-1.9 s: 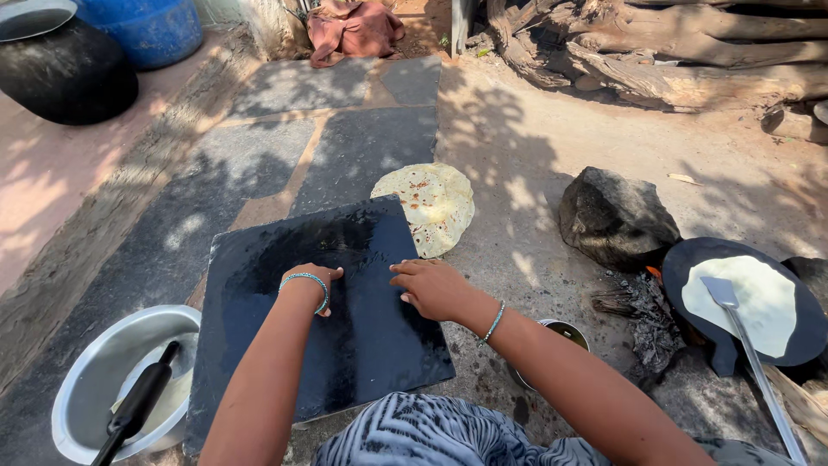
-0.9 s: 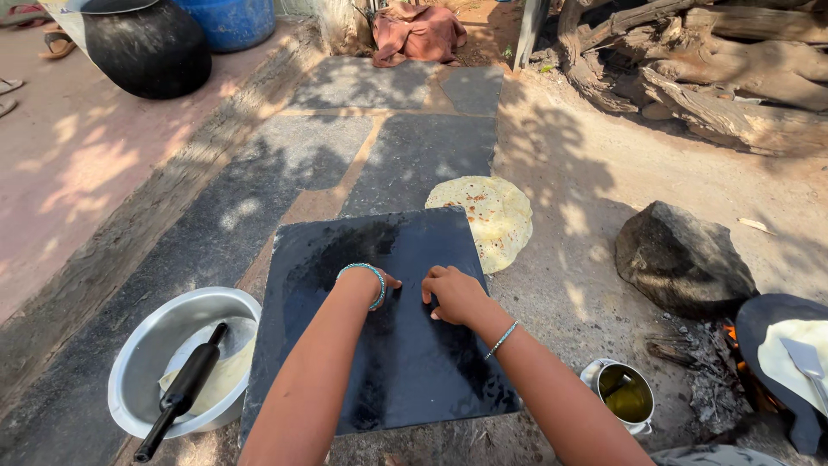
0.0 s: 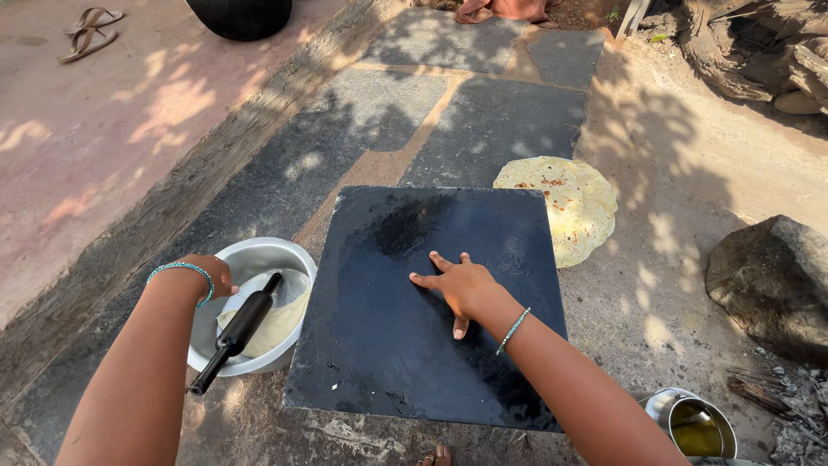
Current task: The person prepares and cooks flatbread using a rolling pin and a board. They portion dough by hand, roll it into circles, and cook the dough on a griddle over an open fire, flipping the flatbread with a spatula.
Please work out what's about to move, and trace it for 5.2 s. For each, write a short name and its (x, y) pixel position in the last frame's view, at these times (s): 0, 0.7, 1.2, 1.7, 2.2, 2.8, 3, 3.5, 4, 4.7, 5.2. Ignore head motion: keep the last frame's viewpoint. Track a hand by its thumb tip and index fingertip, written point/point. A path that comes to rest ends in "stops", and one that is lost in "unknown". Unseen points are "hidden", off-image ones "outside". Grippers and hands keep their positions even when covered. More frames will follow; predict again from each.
black rolling pin: (245, 324) (245, 324) (245, 324) (237, 313) (248, 305) (235, 289) stops
large lump of dough: (274, 325) (274, 325) (281, 316) (264, 308) (269, 297) (275, 307) (269, 296) (262, 308) (278, 309) (283, 306) (268, 324)
left hand: (237, 294)/(228, 287) (274, 330)/(285, 291) (285, 325)/(297, 296) (289, 339)/(300, 325) (301, 348)/(305, 342) (269, 296)/(284, 287) (265, 290)/(273, 279) (239, 284)/(241, 258) (290, 293)/(276, 274) (282, 295)/(276, 280) (277, 297)/(284, 281)
right hand: (466, 340)/(411, 279) (461, 334)/(406, 274) (459, 333)/(415, 291) (454, 347)/(414, 294) (453, 347)/(419, 293) (348, 314)/(336, 270) (279, 306)/(265, 244) (268, 288)/(269, 269) (264, 288)/(268, 270) (274, 281)/(274, 261) (274, 281)/(268, 276)

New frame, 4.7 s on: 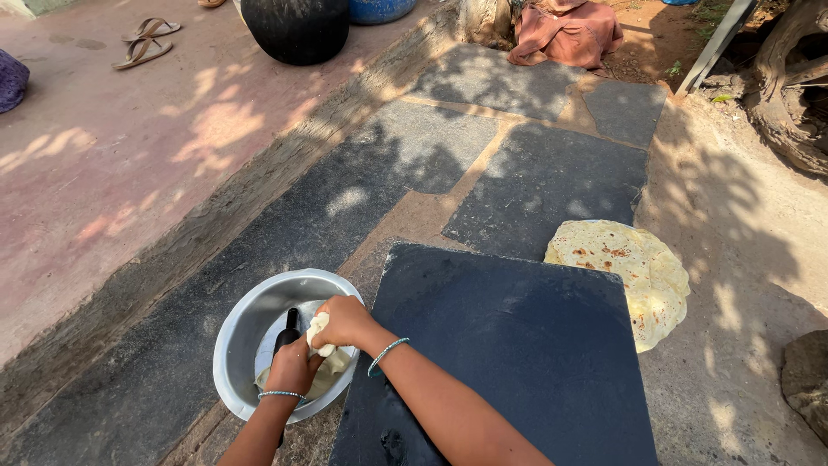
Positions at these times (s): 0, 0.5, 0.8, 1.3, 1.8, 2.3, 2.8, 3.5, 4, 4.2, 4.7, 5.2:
small dough portion: (320, 333) (331, 360) (457, 302) (462, 376) (487, 354) (432, 326) (487, 373) (478, 427) (502, 409) (534, 398) (504, 405) (490, 404)
large lump of dough: (323, 373) (305, 392) (321, 365) (327, 369) (330, 360) (332, 396) stops
left hand: (322, 357)/(318, 339) (316, 358)/(324, 340) (322, 354)/(324, 339) (321, 352)/(327, 331) (335, 338)/(328, 316) (418, 292)/(439, 294) (458, 331)/(509, 316) (450, 330)/(510, 308) (494, 372)/(493, 304) (547, 417)/(532, 301) (465, 298)/(476, 260) (451, 288)/(454, 283)
right hand: (320, 347)/(321, 321) (332, 364)/(322, 352) (453, 369)/(444, 309) (465, 391)/(463, 347) (506, 368)/(489, 347) (428, 356)/(427, 329) (505, 364)/(477, 305) (493, 414)/(454, 348) (526, 384)/(501, 335) (566, 364)/(516, 329) (550, 381)/(530, 339) (475, 459)/(473, 378)

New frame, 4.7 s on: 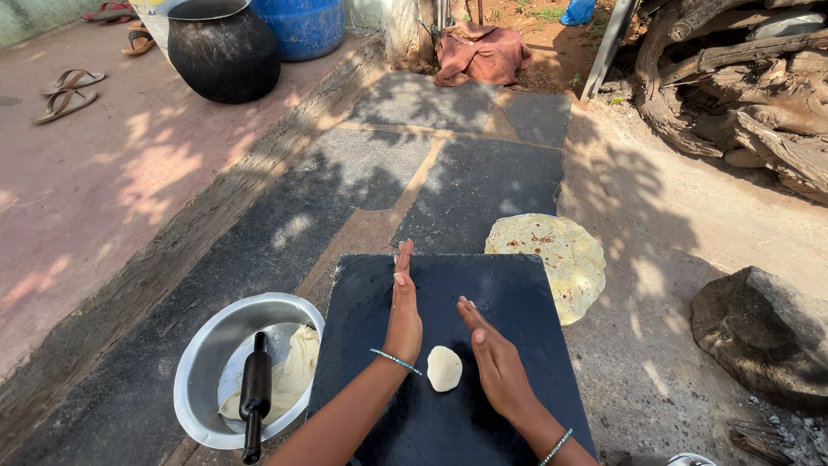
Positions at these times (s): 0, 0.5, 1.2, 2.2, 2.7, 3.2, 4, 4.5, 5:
black rolling pin: (256, 384) (256, 384) (256, 384) (260, 385) (267, 298) (466, 346) (462, 361) (464, 387) (360, 297)
small dough portion: (444, 369) (434, 372) (435, 360) (441, 336) (453, 352) (457, 356) (457, 356) (457, 356) (452, 369)
left hand: (395, 279)/(407, 251) (386, 276)/(393, 275) (351, 288)/(372, 293) (283, 417)/(253, 424) (237, 331)/(230, 361) (409, 334)/(395, 353) (417, 348)/(396, 299) (418, 408)/(393, 355) (357, 365)/(356, 364)
right hand: (475, 339)/(461, 311) (425, 421)/(417, 353) (432, 437)/(427, 355) (456, 344)/(447, 335) (454, 380)/(440, 346) (528, 332)/(524, 307) (514, 354)/(514, 316) (525, 399)/(522, 350) (464, 340)/(462, 314)

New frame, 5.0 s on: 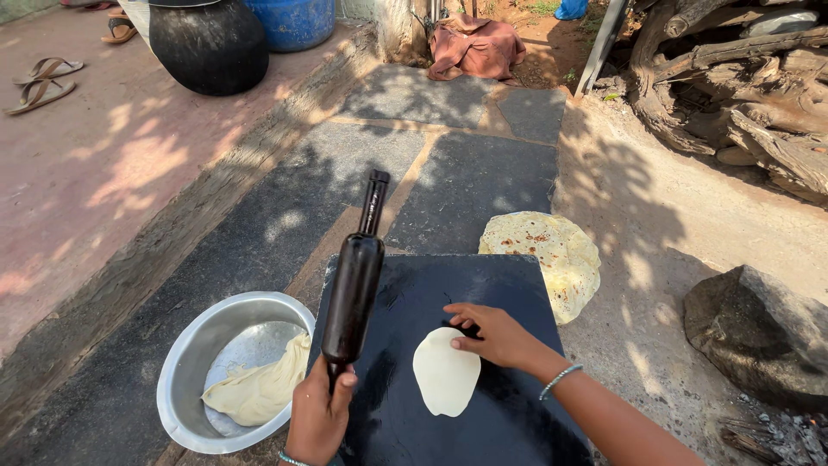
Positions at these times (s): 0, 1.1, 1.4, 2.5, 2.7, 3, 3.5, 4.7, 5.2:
black rolling pin: (352, 298) (462, 349) (461, 314) (344, 306) (352, 311) (372, 311) stops
small dough portion: (446, 370) (455, 343) (455, 343) (455, 343) (455, 343) (450, 342) (451, 354) (455, 330) (454, 328)
left hand: (349, 367)/(348, 366) (417, 322)/(407, 326) (429, 294)/(403, 247) (337, 356)/(348, 379) (340, 359)/(352, 383) (352, 358)/(357, 382) (351, 360)/(358, 387) stops
right hand: (458, 340)/(456, 312) (515, 338)/(516, 312) (507, 286)/(514, 264) (462, 308)/(462, 276) (466, 294)/(429, 297) (446, 404)/(429, 339) (464, 389)/(463, 315) (458, 299)/(459, 294) (482, 355)/(476, 321)

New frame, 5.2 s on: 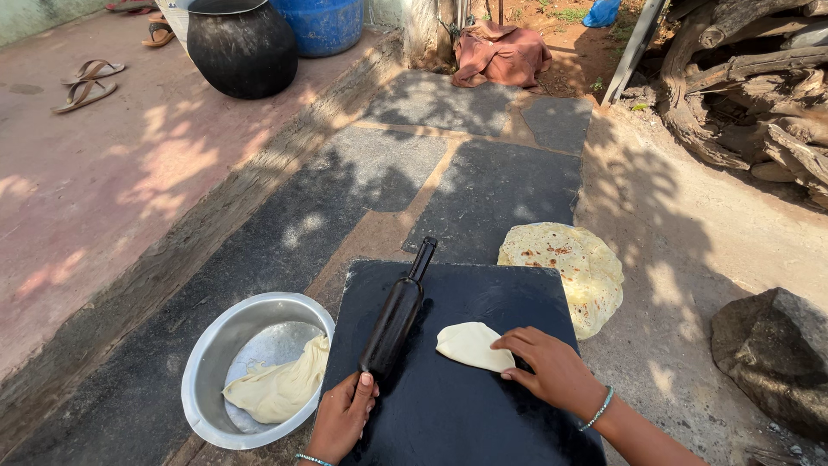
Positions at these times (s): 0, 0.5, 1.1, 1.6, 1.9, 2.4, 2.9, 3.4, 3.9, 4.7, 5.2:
black rolling pin: (392, 326) (393, 331) (391, 333) (382, 323) (386, 322) (363, 319) (381, 317) (394, 322) (389, 324) (336, 318) (328, 318)
small dough portion: (474, 347) (475, 344) (454, 349) (456, 346) (457, 346) (448, 327) (428, 362) (440, 368) (436, 371) (389, 362) (385, 362)
left hand: (368, 373)/(374, 403) (371, 374)/(374, 403) (371, 377)/(375, 405) (361, 359)/(371, 394) (388, 375)/(373, 400) (385, 356)/(406, 358) (398, 354)/(422, 361) (419, 364)/(432, 369) (414, 365)/(425, 368) (367, 356)/(377, 358) (363, 360)/(373, 364)
right hand: (499, 374)/(494, 339) (520, 347)/(515, 340) (450, 351)/(439, 328) (449, 406)/(435, 356) (461, 337)/(461, 308) (440, 350)/(450, 333) (447, 384)/(438, 340) (717, 450)/outside outside (663, 423)/(660, 428) (514, 378)/(496, 366)

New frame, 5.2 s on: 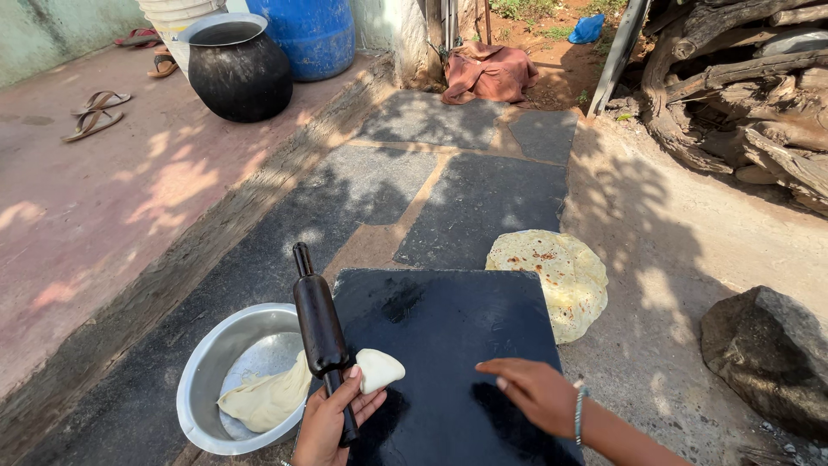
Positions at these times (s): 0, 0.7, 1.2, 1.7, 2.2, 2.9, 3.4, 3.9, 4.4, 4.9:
black rolling pin: (320, 326) (306, 333) (311, 331) (304, 326) (422, 304) (367, 301) (356, 308) (409, 312) (418, 336) (427, 339)
small dough portion: (378, 369) (367, 370) (371, 373) (367, 367) (446, 372) (447, 355) (441, 375) (440, 375) (447, 378) (437, 370)
left hand: (354, 367)/(366, 371) (343, 371)/(353, 372) (346, 373)/(357, 373) (345, 370)/(356, 367) (426, 362)/(429, 373) (373, 364)/(377, 364) (361, 372)/(362, 375) (371, 335)/(369, 382) (372, 348)/(373, 384) (376, 334)/(362, 365)
right hand: (505, 380)/(488, 369) (492, 407)/(478, 362) (472, 446)/(445, 414) (407, 426)/(387, 386) (475, 348)/(449, 344) (457, 366)/(440, 349) (441, 415)/(438, 361) (434, 431)/(428, 374) (411, 440)/(408, 379) (434, 421)/(439, 360)

